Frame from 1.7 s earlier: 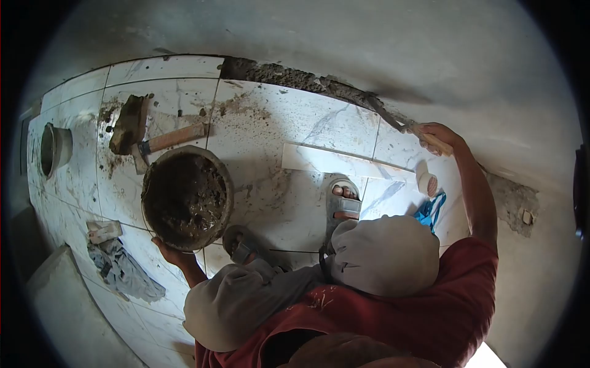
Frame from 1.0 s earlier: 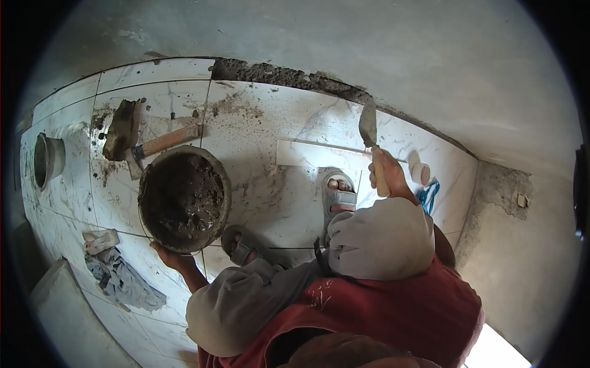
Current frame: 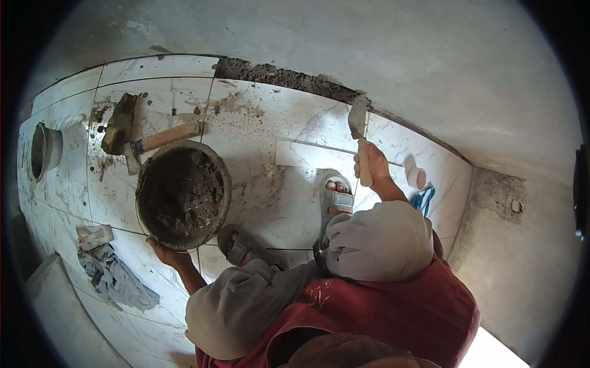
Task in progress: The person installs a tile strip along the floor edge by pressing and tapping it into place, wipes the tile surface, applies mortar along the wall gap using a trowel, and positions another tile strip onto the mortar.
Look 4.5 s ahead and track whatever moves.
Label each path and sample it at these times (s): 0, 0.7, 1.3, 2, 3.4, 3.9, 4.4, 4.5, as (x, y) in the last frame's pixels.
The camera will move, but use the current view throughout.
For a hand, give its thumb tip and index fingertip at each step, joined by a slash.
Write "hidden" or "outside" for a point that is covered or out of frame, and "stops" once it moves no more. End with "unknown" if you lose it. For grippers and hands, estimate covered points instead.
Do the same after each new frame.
wooden-handled trowel: (360, 136) (308, 118) (186, 162) (205, 198) (277, 76) (263, 88) (276, 98) (263, 92)
bucket of mortar: (183, 195) (184, 196) (182, 198) (163, 212) (185, 197) (180, 202) stops
right hand: (367, 142)/(358, 142) (315, 119)/(308, 123) (225, 153)/(206, 141) (217, 210)/(223, 191) (303, 92)/(292, 78) (273, 105)/(269, 94) (292, 116)/(286, 107) (278, 105)/(271, 98)

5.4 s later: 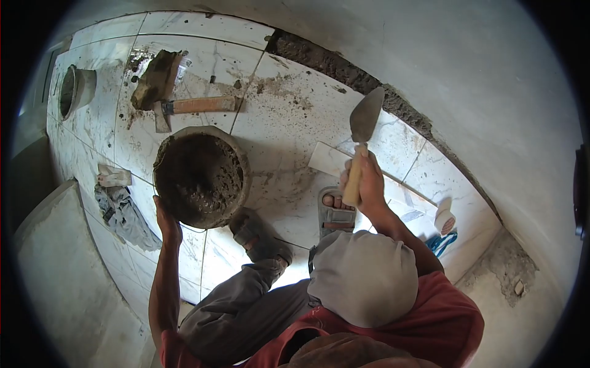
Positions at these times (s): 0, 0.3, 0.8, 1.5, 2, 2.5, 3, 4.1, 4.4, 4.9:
wooden-handled trowel: (362, 136) (304, 98) (274, 77) (308, 75) (307, 73) (305, 69) (314, 74) (313, 62) (342, 76) (357, 82)
right hand: (360, 152)/(354, 150) (290, 107)/(290, 108) (271, 92)/(275, 93) (322, 90)/(323, 91) (318, 82)/(320, 85) (319, 75)/(323, 82) (328, 95)/(337, 92) (342, 83)/(337, 65) (365, 102)/(362, 82) (373, 110)/(373, 89)

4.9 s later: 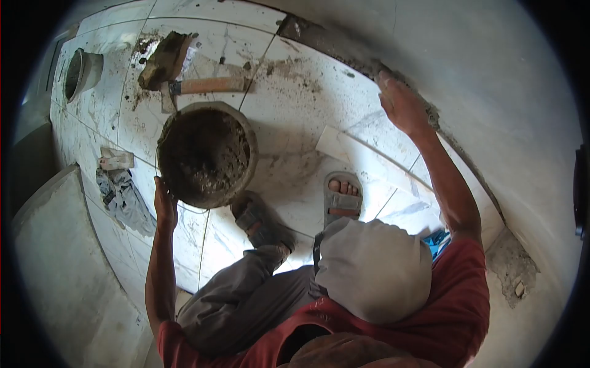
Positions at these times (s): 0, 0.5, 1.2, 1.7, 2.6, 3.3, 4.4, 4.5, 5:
wooden-handled trowel: (367, 66) (335, 52) (334, 50) (378, 78) (441, 133) (434, 127) (401, 90) (416, 102) (446, 131)
left hand: (154, 177)/(169, 168) (168, 198)/(176, 195) (212, 196)/(209, 184) (209, 194)/(205, 183) (208, 197)/(208, 187) stops
right hand: (382, 95)/(383, 74) (356, 84)/(354, 64) (354, 80)/(353, 59) (391, 109)/(388, 86) (441, 164)/(446, 147) (435, 157)/(441, 143) (427, 115)/(426, 102) (438, 128)/(438, 116) (454, 163)/(459, 152)

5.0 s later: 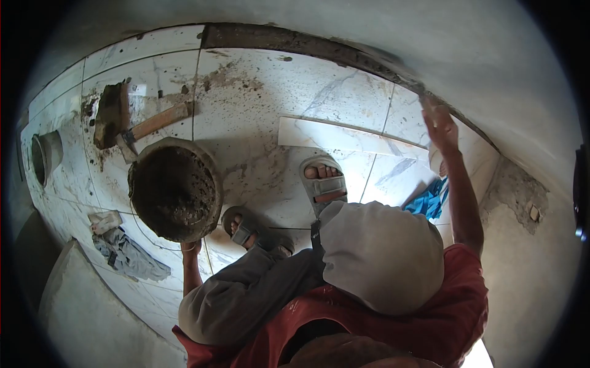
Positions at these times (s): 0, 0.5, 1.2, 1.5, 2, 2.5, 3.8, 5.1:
wooden-handled trowel: (406, 81) (395, 83) (383, 73) (366, 100) (390, 113) (364, 104) (331, 99) (403, 94)
right hand: (426, 111)/(427, 97) (413, 111)/(413, 96) (402, 97)/(402, 83) (381, 141)/(382, 134) (389, 129)/(386, 129) (361, 122)/(361, 121) (339, 122)/(336, 119) (427, 120)/(425, 111)

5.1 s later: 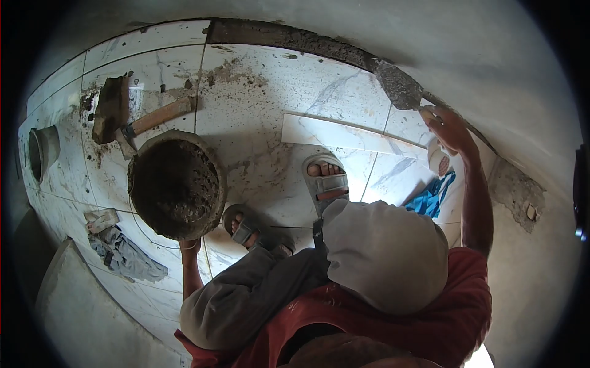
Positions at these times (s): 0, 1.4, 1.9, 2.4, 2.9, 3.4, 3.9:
wooden-handled trowel: (406, 94) (374, 80) (421, 105) (412, 111) (376, 63) (412, 81) (426, 112)
right hand: (429, 119)/(426, 110) (401, 97)/(398, 95) (446, 116)/(442, 122) (430, 135)/(428, 130) (406, 94)/(406, 74) (442, 103)/(440, 87) (447, 132)/(446, 128)

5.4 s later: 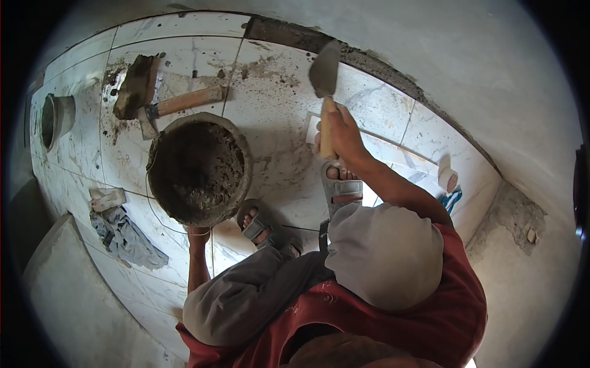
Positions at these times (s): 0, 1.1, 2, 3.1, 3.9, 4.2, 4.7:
wooden-handled trowel: (325, 87) (286, 61) (312, 47) (291, 38) (222, 161) stops
left hand: (210, 218)/(207, 208) (208, 215)/(203, 204) (211, 213)/(201, 206) (209, 212)/(200, 206) (244, 228)/(243, 222) (293, 204)/(292, 187) (325, 130)/(310, 116)
right hand: (332, 104)/(324, 105) (295, 79)/(296, 74) (339, 73)/(338, 57) (338, 62)/(327, 43) (429, 159)/(439, 152) (427, 161)/(436, 158) (433, 164)/(437, 165)

